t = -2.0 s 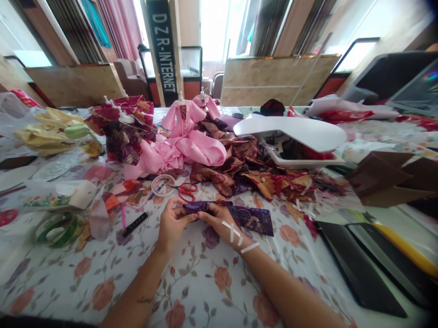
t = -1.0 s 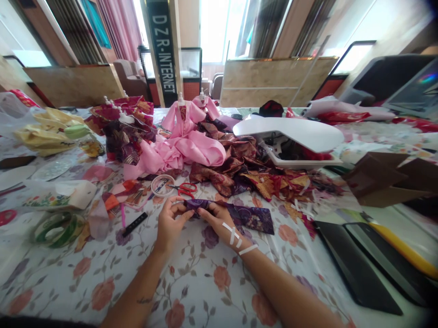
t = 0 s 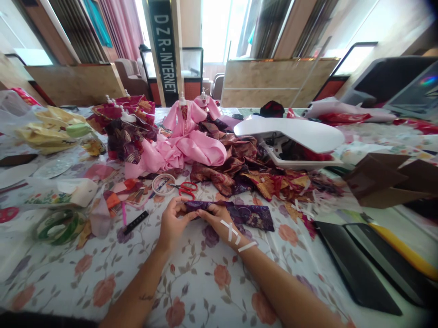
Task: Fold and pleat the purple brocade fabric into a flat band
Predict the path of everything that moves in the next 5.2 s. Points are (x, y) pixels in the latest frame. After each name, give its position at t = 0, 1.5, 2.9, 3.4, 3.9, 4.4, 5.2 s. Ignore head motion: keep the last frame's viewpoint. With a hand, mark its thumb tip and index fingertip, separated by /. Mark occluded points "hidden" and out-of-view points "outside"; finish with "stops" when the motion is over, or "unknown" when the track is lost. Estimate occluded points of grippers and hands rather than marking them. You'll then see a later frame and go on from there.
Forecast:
left hand: (197, 211)/(187, 201) (196, 213)/(188, 199) (194, 213)/(189, 197) (193, 221)/(192, 205) (191, 225)/(185, 203) (189, 226)/(183, 205) (185, 226)/(183, 209)
right hand: (198, 210)/(198, 215) (197, 210)/(200, 216) (245, 224)/(239, 222) (225, 235)/(217, 212) (198, 249)/(194, 215) (194, 248)/(193, 214) (185, 249)/(186, 215)

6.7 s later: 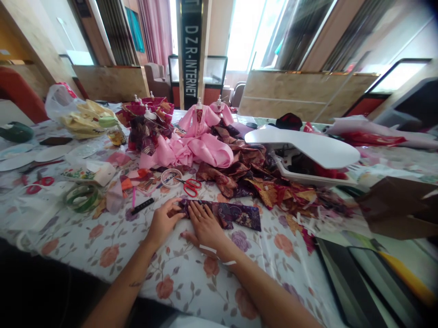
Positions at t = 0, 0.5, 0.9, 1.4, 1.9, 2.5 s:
left hand: (183, 212)/(181, 200) (180, 213)/(179, 206) (178, 214)/(179, 206) (175, 214)/(181, 206) (178, 222)/(185, 212) (175, 218)/(184, 212)

